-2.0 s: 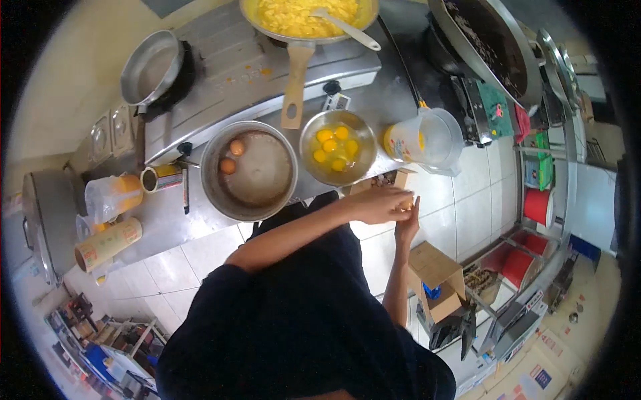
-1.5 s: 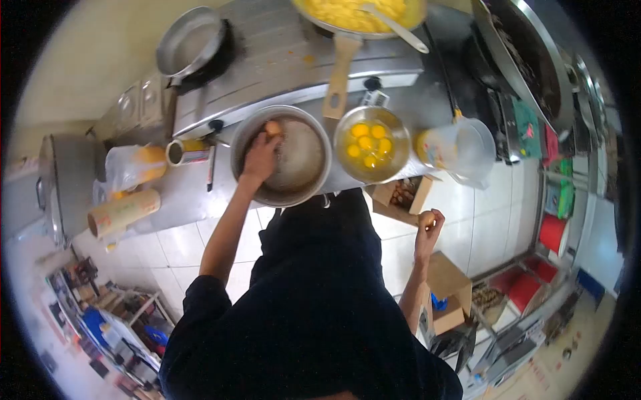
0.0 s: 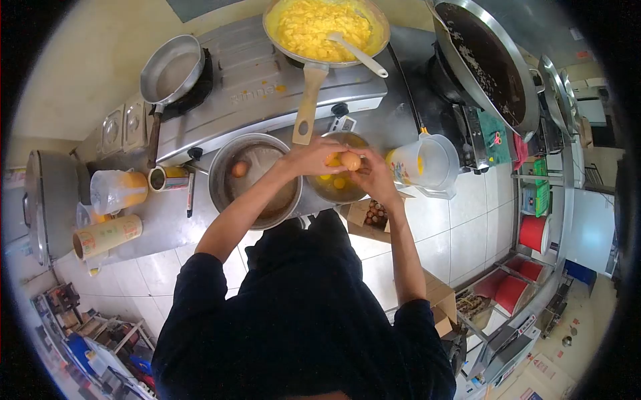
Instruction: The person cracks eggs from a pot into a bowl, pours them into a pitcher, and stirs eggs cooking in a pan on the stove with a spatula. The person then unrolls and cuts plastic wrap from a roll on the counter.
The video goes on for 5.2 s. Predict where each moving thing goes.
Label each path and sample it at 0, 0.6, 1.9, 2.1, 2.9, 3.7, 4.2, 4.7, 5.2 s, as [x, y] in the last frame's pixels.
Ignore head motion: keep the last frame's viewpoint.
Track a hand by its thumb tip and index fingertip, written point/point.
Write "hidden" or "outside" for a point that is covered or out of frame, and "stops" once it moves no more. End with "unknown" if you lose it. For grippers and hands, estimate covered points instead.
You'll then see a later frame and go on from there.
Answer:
brown egg: [351, 160] [334, 173] [328, 171] [348, 165] [346, 163] [310, 203] [301, 191] [336, 167] [339, 165]
brown egg: [335, 160] [374, 181] hidden hidden hidden hidden hidden hidden hidden
brown egg: [239, 169] [239, 169] [311, 171] [322, 175] [341, 173] hidden hidden hidden hidden
left hand: [345, 174]/[349, 151] [352, 187]/[354, 164] [306, 158]/[324, 150] [334, 163]/[340, 146] [339, 169]/[349, 151] [313, 211]/[315, 186] [280, 203]/[282, 178] [335, 182]/[337, 159] [335, 176]/[339, 159]
right hand: [352, 174]/[352, 150] [366, 179]/[378, 165] [323, 181]/[333, 161] [340, 178]/[347, 152] [351, 177]/[354, 151] [336, 225]/[344, 202] [299, 202]/[301, 184] [340, 180]/[342, 156] [344, 180]/[346, 155]

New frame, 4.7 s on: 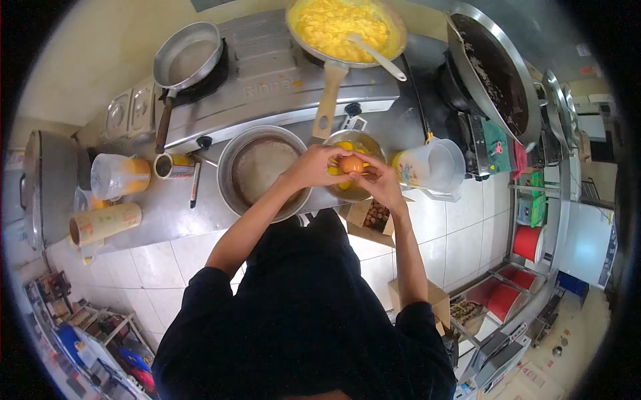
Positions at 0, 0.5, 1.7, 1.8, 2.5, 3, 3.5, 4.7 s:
brown egg: [351, 164] [353, 162] [412, 214] hidden hidden hidden hidden hidden
white spatula: [378, 57] [378, 57] [378, 57] [378, 57] [369, 26] [355, 30] [360, 51] [359, 22]
left hand: [350, 178]/[352, 156] [349, 173]/[352, 157] [342, 183]/[344, 181] [309, 178]/[317, 183] [327, 91]/[339, 103] [324, 90]/[337, 105] [313, 85]/[326, 106] [315, 90]/[327, 107]
right hand: [354, 177]/[357, 153] [357, 177]/[360, 153] [405, 231]/[414, 223] [411, 220]/[419, 211] [383, 32]/[384, 31] [385, 36]/[369, 25] [386, 56]/[363, 43] [389, 15]/[384, 14]

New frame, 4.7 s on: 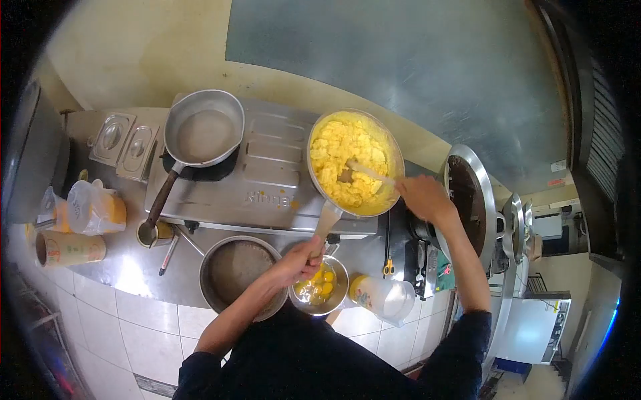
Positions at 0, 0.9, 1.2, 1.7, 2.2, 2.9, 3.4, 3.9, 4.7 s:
white spatula: [375, 174] [378, 156] [394, 193] [359, 167] [372, 181] [387, 155] [385, 189] [391, 159] [346, 172]
right hand: [405, 186]/[400, 179] [388, 174]/[388, 173] [438, 204]/[425, 193] [368, 179]/[368, 173] [388, 199]/[385, 185] [402, 166]/[401, 169] [416, 207]/[401, 190] [402, 179]/[399, 167] [356, 189]/[357, 184]

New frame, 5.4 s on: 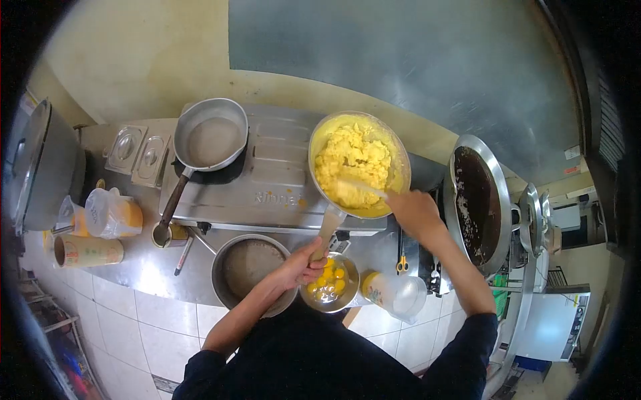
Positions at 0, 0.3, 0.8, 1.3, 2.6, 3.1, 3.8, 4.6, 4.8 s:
white spatula: [368, 188] [380, 171] [368, 195] [402, 186] [370, 154] [359, 203] [350, 187] [346, 179] [353, 160]
wooden-handled frying pan of scrambled eggs: [359, 165] [360, 164] [358, 164] [356, 164] [346, 166] [349, 165] [352, 164] [340, 170] [336, 173]
right hand: [394, 207]/[396, 202] [401, 185]/[402, 188] [381, 209]/[383, 207] [414, 199]/[414, 196] [386, 171]/[385, 167] [378, 213]/[377, 203] [363, 206]/[369, 200] [365, 191]/[367, 182] [365, 179]/[368, 168]

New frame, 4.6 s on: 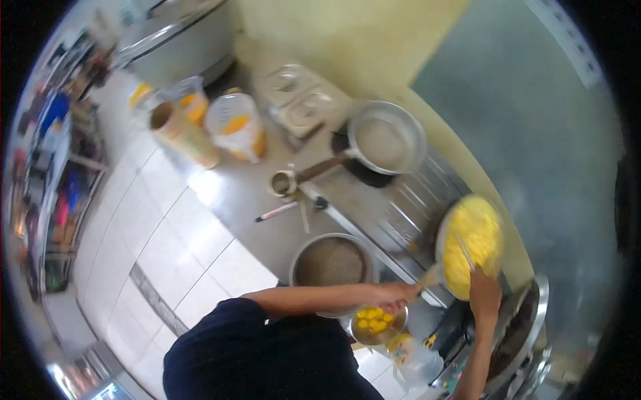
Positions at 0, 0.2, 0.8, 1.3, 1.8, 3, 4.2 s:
white spatula: [467, 255] [471, 241] [481, 284] [489, 289] [472, 246] [476, 258] [492, 281]
right hand: [474, 274]/[477, 268] [470, 261]/[476, 255] [489, 298]/[490, 298] [491, 301]/[495, 301] [472, 266]/[478, 253] [474, 277]/[478, 273] [497, 291]/[498, 291]

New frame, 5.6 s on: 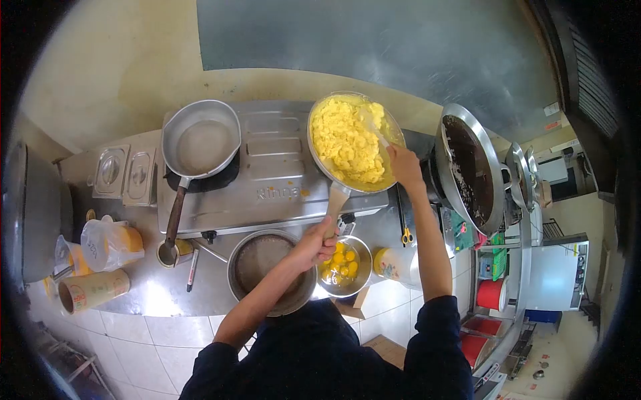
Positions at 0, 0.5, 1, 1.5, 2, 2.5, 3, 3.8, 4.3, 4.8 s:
white spatula: [379, 134] [372, 150] [389, 145] [365, 153] [357, 169] [376, 144] [384, 152] [358, 138] [365, 173] [379, 128]
wooden-handled frying pan of scrambled eggs: [356, 143] [354, 142] [346, 143] [342, 144] [347, 142] [352, 136] [359, 140] stops
right hand: [388, 148]/[391, 142] [388, 168]/[389, 165] [400, 159]/[402, 159] [389, 160]/[380, 151] [380, 192]/[362, 170] [388, 160]/[390, 150] [401, 170]/[402, 168] [379, 153]/[374, 146] [394, 183]/[376, 170] [391, 145]/[388, 141]

